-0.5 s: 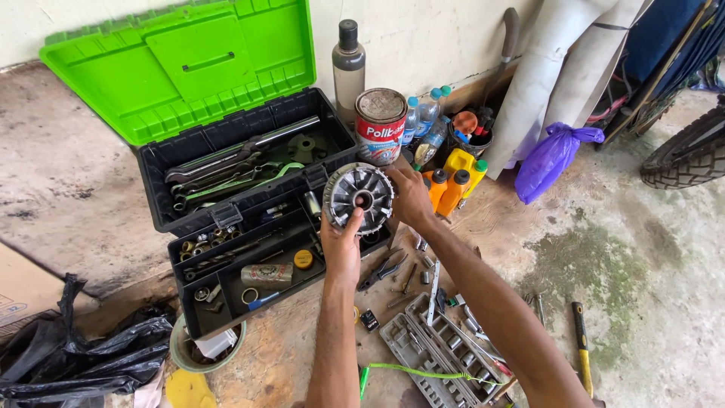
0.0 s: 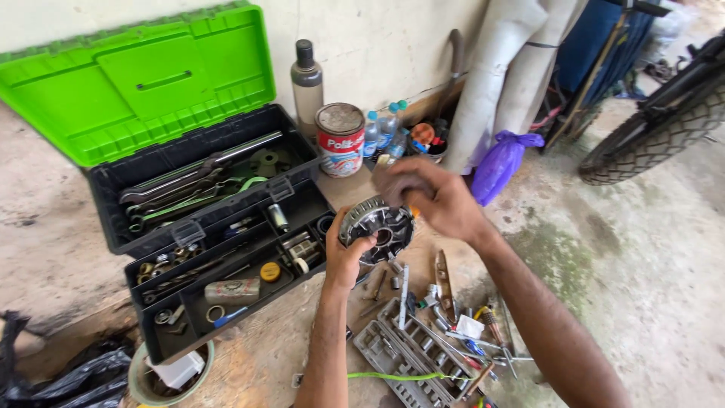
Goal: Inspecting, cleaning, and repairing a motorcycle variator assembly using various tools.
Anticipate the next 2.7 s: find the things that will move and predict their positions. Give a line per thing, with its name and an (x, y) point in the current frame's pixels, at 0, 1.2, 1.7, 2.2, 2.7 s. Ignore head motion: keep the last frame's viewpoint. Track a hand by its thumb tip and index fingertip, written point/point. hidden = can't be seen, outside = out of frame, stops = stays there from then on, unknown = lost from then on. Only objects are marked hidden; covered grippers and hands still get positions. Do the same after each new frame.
round metal variator pulley: (377, 231) (491, 263) (486, 273) (484, 267) (480, 259)
worn brown scrubbing pad: (398, 184) (557, 247) (540, 250) (525, 253) (510, 256)
left hand: (370, 239)/(368, 214) (487, 277)/(482, 240) (486, 286)/(480, 255) (492, 278)/(485, 245) (480, 271)/(473, 241)
right hand: (411, 196)/(393, 170) (547, 251)/(555, 221) (511, 268)/(521, 248) (524, 261)/(521, 232) (507, 261)/(512, 242)

